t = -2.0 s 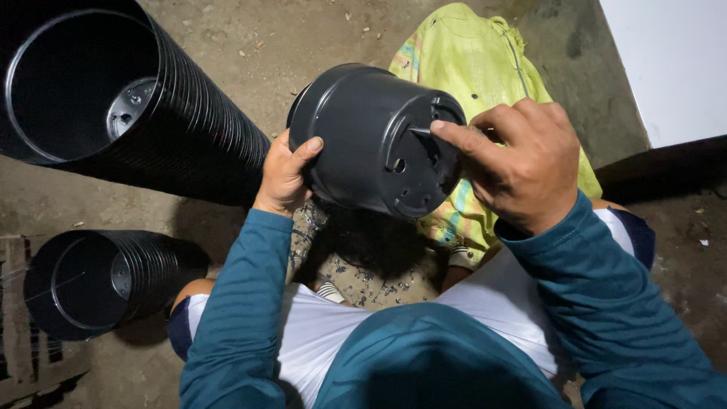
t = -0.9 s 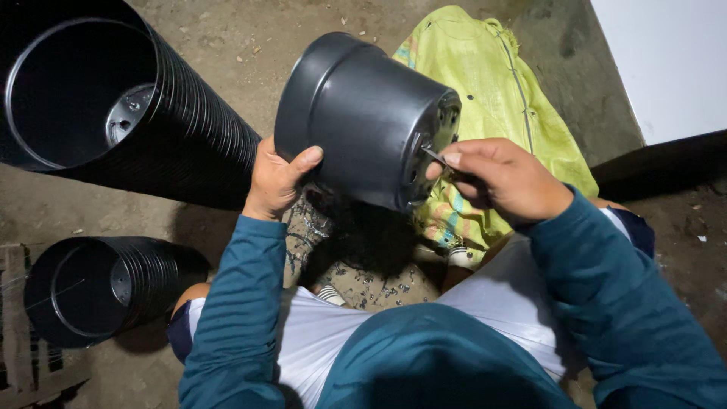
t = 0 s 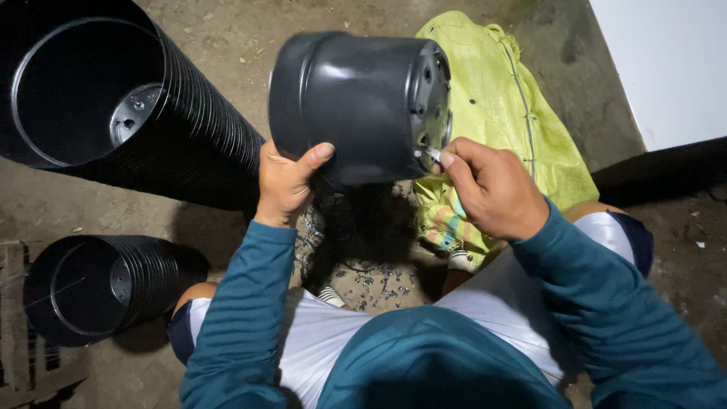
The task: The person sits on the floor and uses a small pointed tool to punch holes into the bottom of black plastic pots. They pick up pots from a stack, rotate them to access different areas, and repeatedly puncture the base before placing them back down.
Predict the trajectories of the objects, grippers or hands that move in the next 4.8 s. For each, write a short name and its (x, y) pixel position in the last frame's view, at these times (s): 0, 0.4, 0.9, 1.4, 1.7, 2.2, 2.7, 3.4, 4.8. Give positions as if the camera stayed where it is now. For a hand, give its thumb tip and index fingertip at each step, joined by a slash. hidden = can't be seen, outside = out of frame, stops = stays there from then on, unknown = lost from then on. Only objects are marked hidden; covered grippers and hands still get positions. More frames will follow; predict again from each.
small pointed metal blade: (435, 155) (441, 153) (463, 132) (522, 74) (490, 95) (477, 89) (451, 114) (420, 127) (472, 97)
black plastic pot: (357, 109) (346, 74) (358, 94) (327, 72) outside (46, 112) (46, 112) (46, 112) hidden
black plastic pot: hidden hidden hidden (280, 179) (280, 179) (280, 179) (316, 129) (336, 141) outside
left hand: (328, 148)/(324, 123) (334, 151)/(332, 136) (330, 150)/(327, 126) (293, 126)/(285, 97) (58, 102)/(45, 54) (337, 146)/(319, 123) (359, 157)/(356, 158) (295, 117)/(292, 118) (146, 108)/(98, 95)
right hand: (447, 161)/(445, 173) (453, 143)/(436, 166) (438, 146)/(441, 150) (509, 96)/(496, 97) (476, 116)/(470, 108) (466, 113)/(460, 105) (443, 135)/(438, 127) (438, 138)/(431, 121) (483, 107)/(480, 105)

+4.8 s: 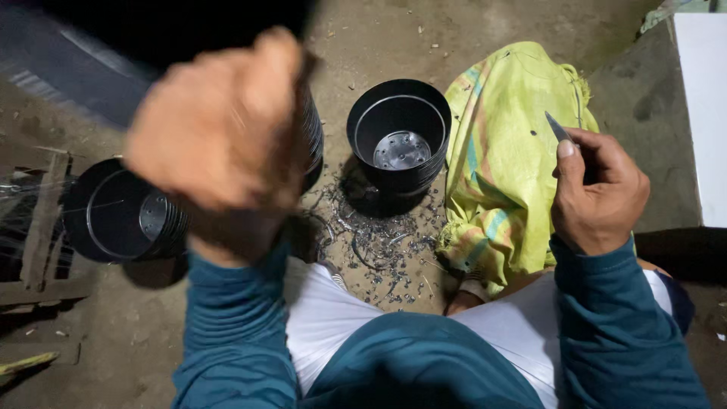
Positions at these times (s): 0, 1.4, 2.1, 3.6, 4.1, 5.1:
small pointed metal blade: (559, 130) hidden hidden (575, 106) (558, 103) (548, 111)
black plastic pot: (148, 40) hidden (179, 55) hidden hidden hidden
black plastic pot: (399, 130) (396, 129) (415, 129) (48, 53) (169, 39) (169, 39)
black plastic pot: hidden hidden hidden (386, 144) (386, 144) (404, 91)
left hand: (303, 53)/(272, 31) (411, 169)/(403, 172) (331, 103)/(350, 111) (165, 33)/(149, 16) (390, 126)/(374, 103) (347, 93)/(348, 102)
right hand: (568, 141)/(564, 139) (590, 137)/(550, 137) (538, 136)/(518, 129) (581, 121)/(581, 110) (567, 118)/(566, 104) (557, 127)/(552, 117)

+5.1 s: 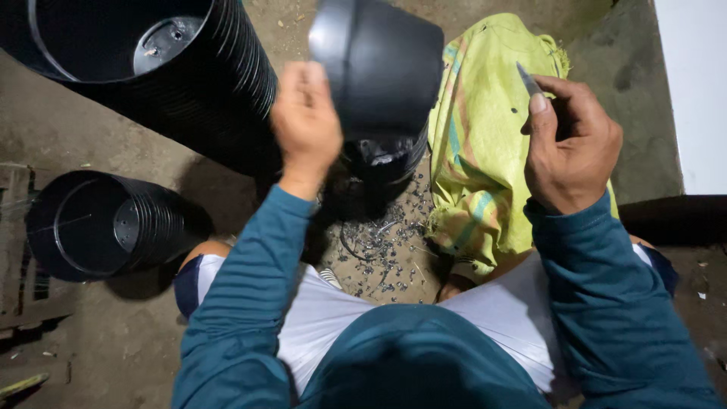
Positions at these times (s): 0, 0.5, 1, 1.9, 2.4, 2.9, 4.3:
small pointed metal blade: (529, 83) (516, 94) (554, 78) (536, 86) (511, 95) (513, 94) (558, 67)
black plastic pot: (377, 70) (400, 114) (403, 35) (97, 28) stops
black plastic pot: (386, 157) (386, 157) (386, 157) (378, 114) (377, 101) (400, 124) (419, 67)
left hand: (318, 76)/(320, 85) (322, 86)/(327, 95) (320, 85)/(295, 69) (397, 160)/(393, 152) (391, 146)/(392, 142) (314, 86)/(333, 100) (361, 105)/(313, 80)
right hand: (539, 100)/(533, 89) (528, 106)/(526, 90) (560, 95)/(559, 75) (549, 96)/(550, 75) (524, 105)/(523, 89) (524, 103)/(524, 89) (569, 87)/(568, 69)

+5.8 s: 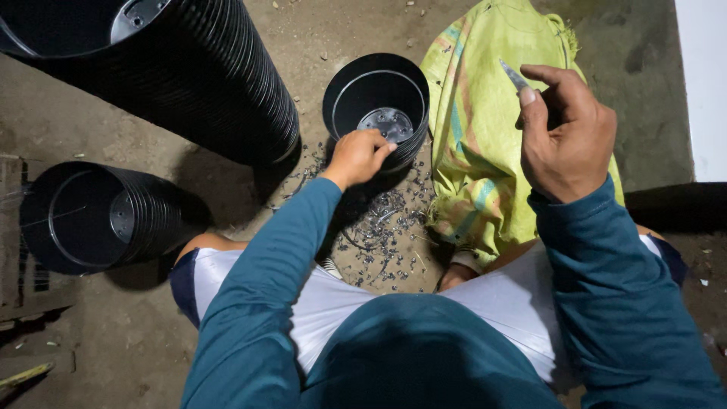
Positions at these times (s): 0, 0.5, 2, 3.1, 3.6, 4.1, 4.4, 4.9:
small pointed metal blade: (515, 77) (552, 55) (518, 76) (527, 67) (509, 79) (506, 81) (511, 78) (448, 114)
black plastic pot: (376, 103) (311, 43) (69, 21) hidden hidden hidden hidden hidden
black plastic pot: hidden (394, 126) (375, 92) (75, 12) stops
black plastic pot: hidden hidden hidden (401, 100) (389, 107) (394, 83) (398, 101) (394, 140)
left hand: (394, 146)/(387, 149) (374, 100)/(374, 71) (402, 128)/(392, 131) (378, 110)/(370, 86) (399, 156)/(393, 156) (383, 84)/(378, 87) (323, 71)/(331, 81) (336, 98)/(331, 115)
right hand: (530, 90)/(528, 77) (565, 71)/(564, 49) (535, 89)/(532, 73) (541, 79)/(538, 61) (524, 94)/(522, 77) (522, 96)/(521, 79) (524, 90)/(525, 76) (474, 139)/(466, 112)

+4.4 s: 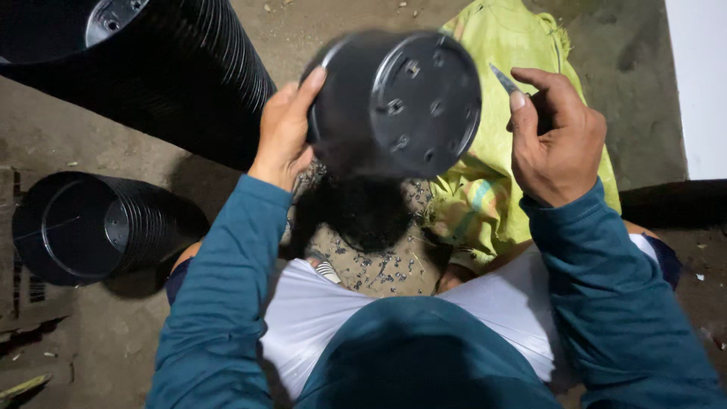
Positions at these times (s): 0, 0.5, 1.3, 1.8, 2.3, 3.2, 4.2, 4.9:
small pointed metal blade: (504, 81) (442, 118) (446, 143) (448, 157) (451, 126) (461, 122) (472, 106) (466, 127)
black plastic pot: (392, 105) (389, 143) (388, 166) (385, 148) (381, 120) (386, 100) (382, 116) (373, 119)
left hand: (316, 76)/(325, 85) (330, 102)/(326, 119) (346, 115)/(341, 123) (338, 100)/(332, 104) (327, 95)/(318, 97) (326, 100)/(315, 105) (304, 91)/(310, 103) (302, 89)/(299, 94)
right hand: (517, 93)/(518, 78) (469, 142)/(460, 115) (473, 154)/(446, 132) (467, 162)/(460, 178) (466, 137)/(467, 140) (447, 140)/(454, 121) (490, 118)/(492, 108) (474, 133)/(475, 137)

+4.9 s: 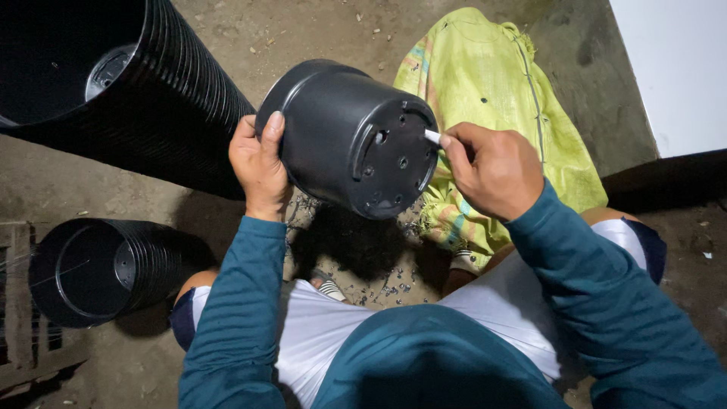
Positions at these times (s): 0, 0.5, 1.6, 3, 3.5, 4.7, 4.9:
small pointed metal blade: (434, 136) (449, 119) (413, 160) (438, 138) (436, 120) (418, 149) (417, 147)
black plastic pot: (348, 139) (374, 104) (349, 102) (359, 130) (363, 139) (360, 148) (357, 149)
left hand: (275, 120)/(274, 124) (288, 162)/(309, 126) (301, 127)/(283, 116) (282, 125)/(290, 115) (299, 131)/(300, 118) (310, 139)/(320, 121) (315, 141)/(316, 120)
right hand: (442, 141)/(445, 145) (464, 125)/(452, 138) (426, 159)/(417, 185) (453, 142)/(448, 147) (457, 127)/(450, 111) (431, 153)/(430, 145) (448, 149)/(429, 134)

